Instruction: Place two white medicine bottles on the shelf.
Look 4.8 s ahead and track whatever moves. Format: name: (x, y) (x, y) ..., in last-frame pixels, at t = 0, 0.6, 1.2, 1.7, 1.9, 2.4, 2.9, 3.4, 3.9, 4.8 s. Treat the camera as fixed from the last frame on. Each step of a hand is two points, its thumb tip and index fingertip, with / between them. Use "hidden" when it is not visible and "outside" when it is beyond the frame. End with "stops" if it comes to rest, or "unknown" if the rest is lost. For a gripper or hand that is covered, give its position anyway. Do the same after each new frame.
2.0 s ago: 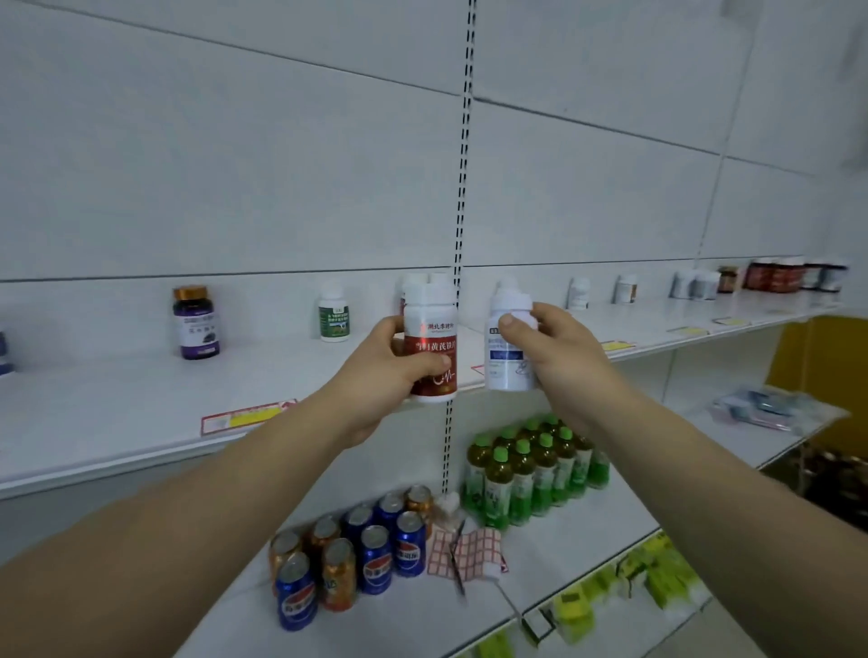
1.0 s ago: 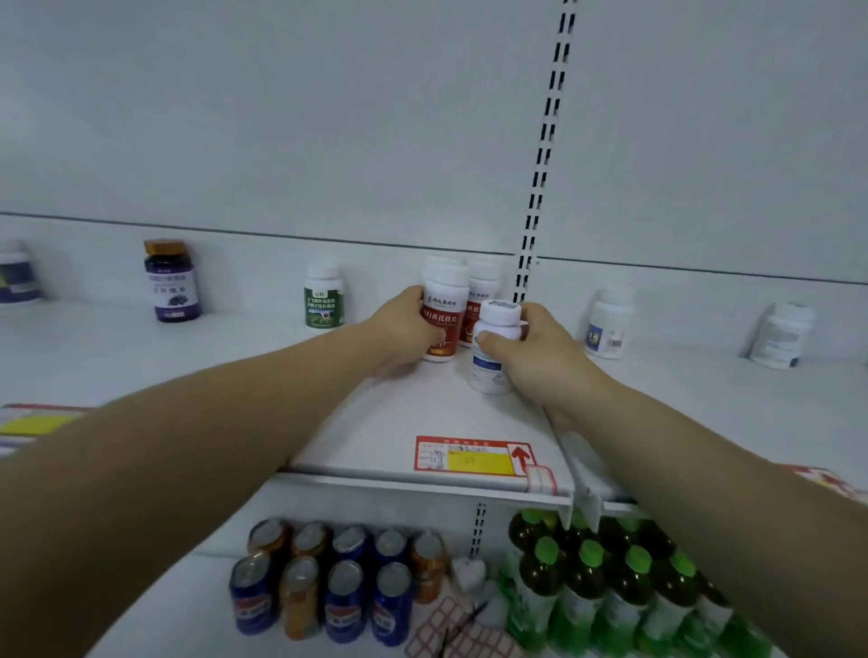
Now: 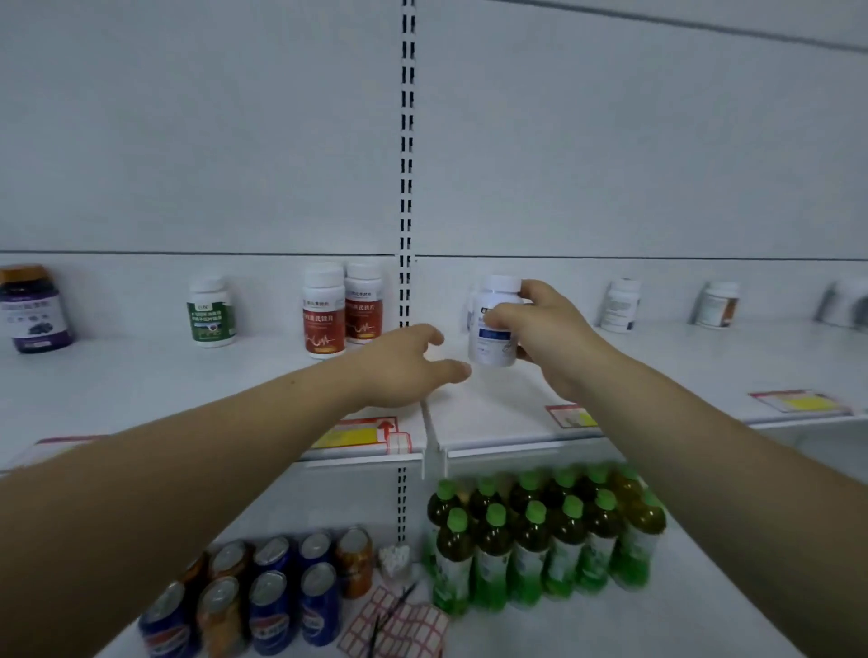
white bottle with blue stripe label: (496, 320) (748, 343) (580, 323) (540, 309) (537, 308) (534, 320) (534, 320) (533, 310) (537, 309) (530, 307)
left hand: (471, 364)/(444, 334) (690, 374)/(631, 340) (535, 375)/(483, 355) stops
right hand: (486, 313)/(493, 286) (672, 336)/(669, 317) (536, 328)/(539, 301) (515, 314)/(518, 294) (517, 312)/(521, 294) (485, 285)/(495, 264) (483, 285)/(476, 273) (521, 285)/(501, 274) (514, 281)/(510, 281) (507, 282)/(517, 280)

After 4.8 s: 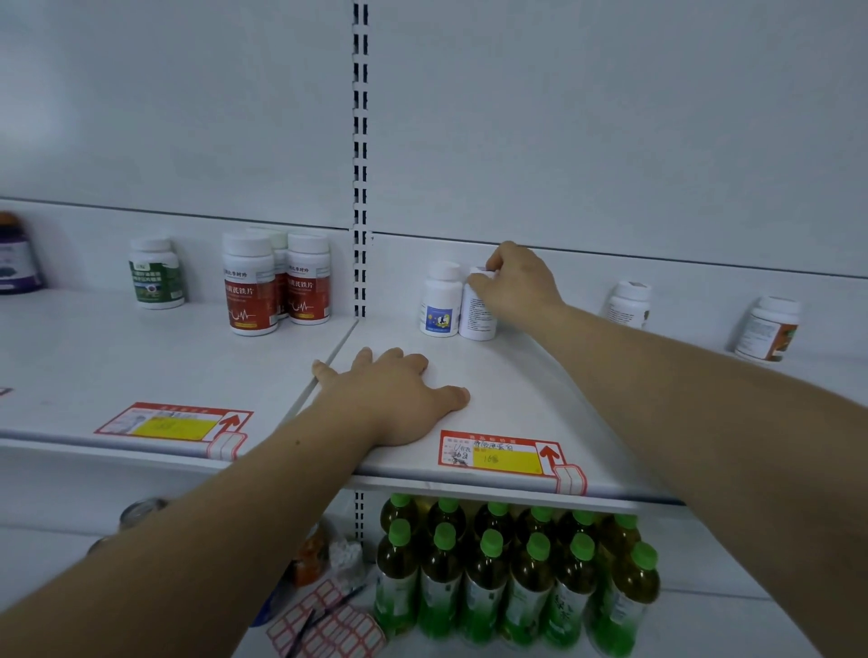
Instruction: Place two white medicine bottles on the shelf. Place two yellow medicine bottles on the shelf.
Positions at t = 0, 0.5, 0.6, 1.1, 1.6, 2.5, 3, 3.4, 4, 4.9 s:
left hand: (465, 385)/(425, 355) (465, 384)/(425, 357) (465, 386)/(425, 358) (450, 361)/(417, 333) outside outside outside outside outside outside
right hand: (476, 273)/(490, 272) (477, 273)/(493, 271) (481, 277)/(492, 273) (455, 269)/(475, 237) outside outside outside outside outside outside

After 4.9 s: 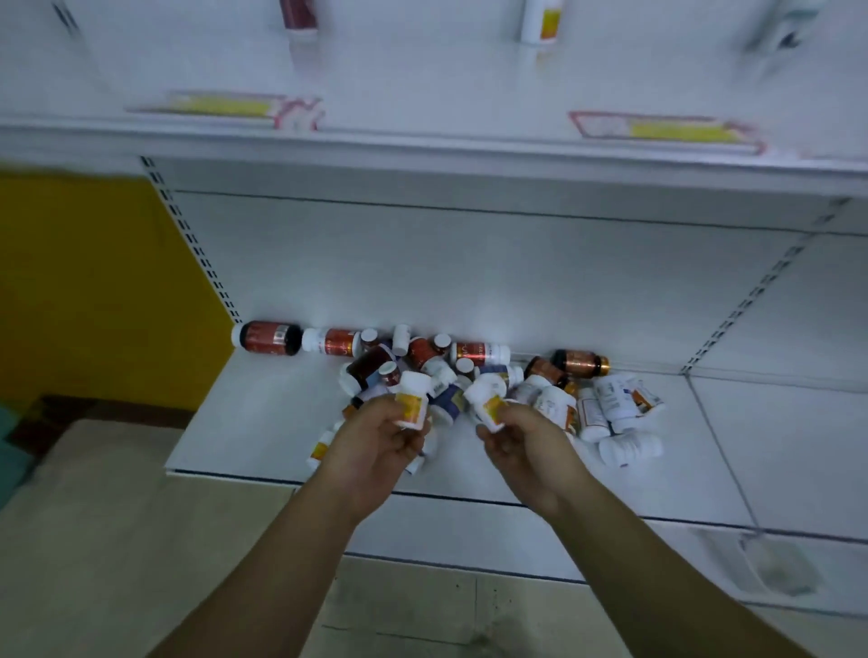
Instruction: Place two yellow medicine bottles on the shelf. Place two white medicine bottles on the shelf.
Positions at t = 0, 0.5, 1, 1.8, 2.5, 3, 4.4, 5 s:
small white bottle with yellow label: (411, 402) (386, 338) outside (555, 14) stops
small white bottle with yellow label: (487, 403) (599, 348) outside (616, 13) (585, 4) hidden hidden hidden
small white bottle with green label: hidden hidden hidden hidden hidden hidden (427, 439) (445, 425)
left hand: (408, 407)/(420, 395) (366, 383)/(404, 225) (655, 3)/outside (563, 43)/(543, 8) (557, 30)/(529, 39) (538, 21)/outside (406, 437)/(407, 409) (406, 408)/(409, 398)
right hand: (489, 409)/(484, 399) (564, 409)/(605, 221) outside (605, 30)/outside (573, 18)/outside outside (427, 445)/(419, 423) (448, 421)/(449, 410)

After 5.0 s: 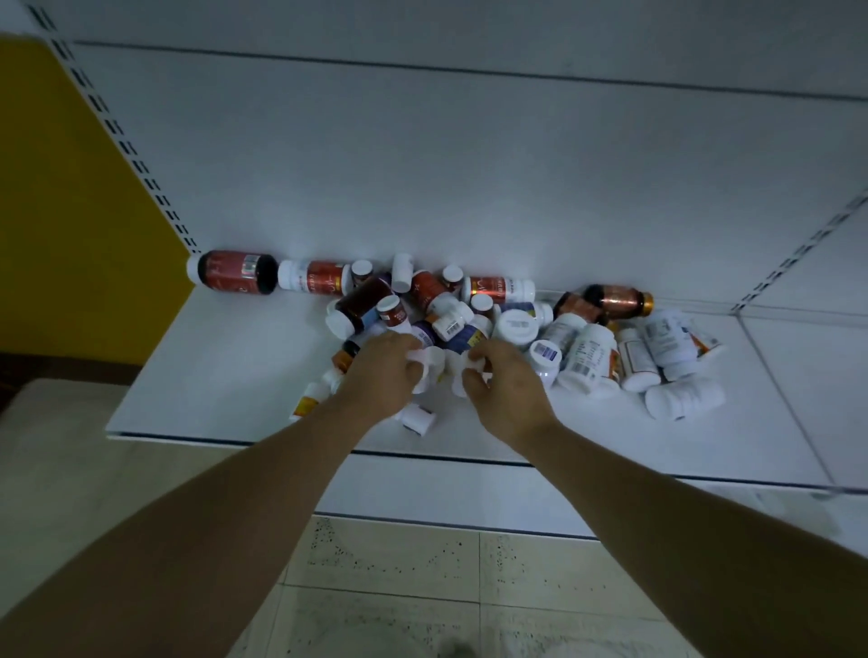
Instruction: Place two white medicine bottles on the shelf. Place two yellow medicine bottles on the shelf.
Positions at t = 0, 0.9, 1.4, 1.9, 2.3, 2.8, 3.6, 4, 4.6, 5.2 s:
small white bottle with yellow label: (426, 366) hidden hidden hidden outside outside outside stops
small white bottle with green label: (465, 373) hidden hidden hidden hidden outside outside outside outside outside

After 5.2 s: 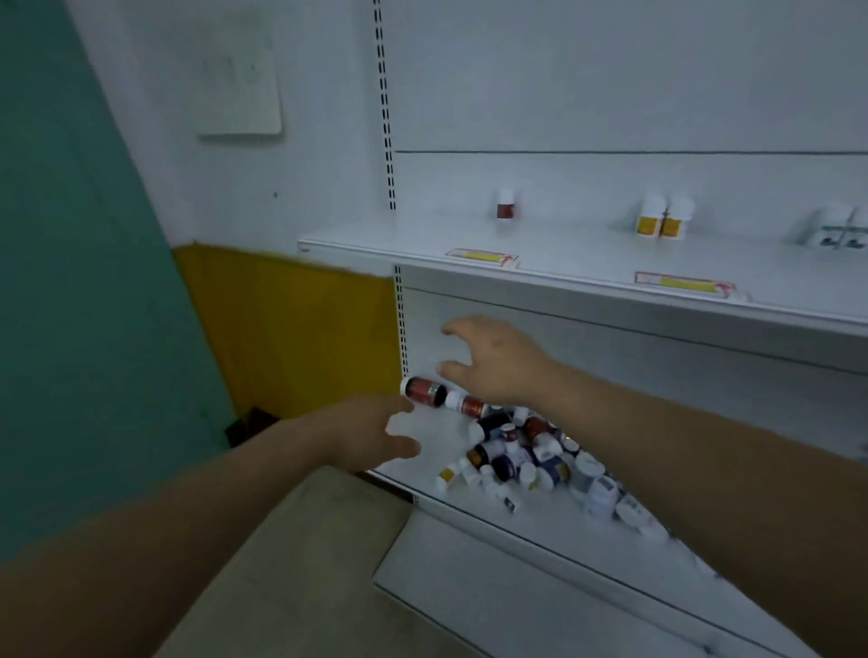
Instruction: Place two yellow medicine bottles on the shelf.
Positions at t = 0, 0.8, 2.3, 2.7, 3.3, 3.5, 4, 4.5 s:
small white bottle with yellow label: (448, 475) (448, 473) (448, 199) (480, 214) (482, 214) (483, 214) (508, 222) (632, 228)
small white bottle with maroon label: (507, 499) (508, 495) (493, 193) (521, 207) (520, 200) stops
left hand: (423, 441)/(415, 398) (458, 485)/(443, 462) (459, 221)/(458, 176) (485, 232)/(490, 198) (487, 230)/(490, 200) (488, 230)/(490, 199) (514, 238)/(516, 205) (633, 243)/(638, 211)
right hand: (436, 360)/(442, 321) (504, 507)/(516, 491) (498, 224)/(515, 170) (515, 227)/(529, 196) (517, 211)/(527, 192) (515, 209)/(524, 192) (563, 207)/(581, 200) (675, 250)/(715, 248)

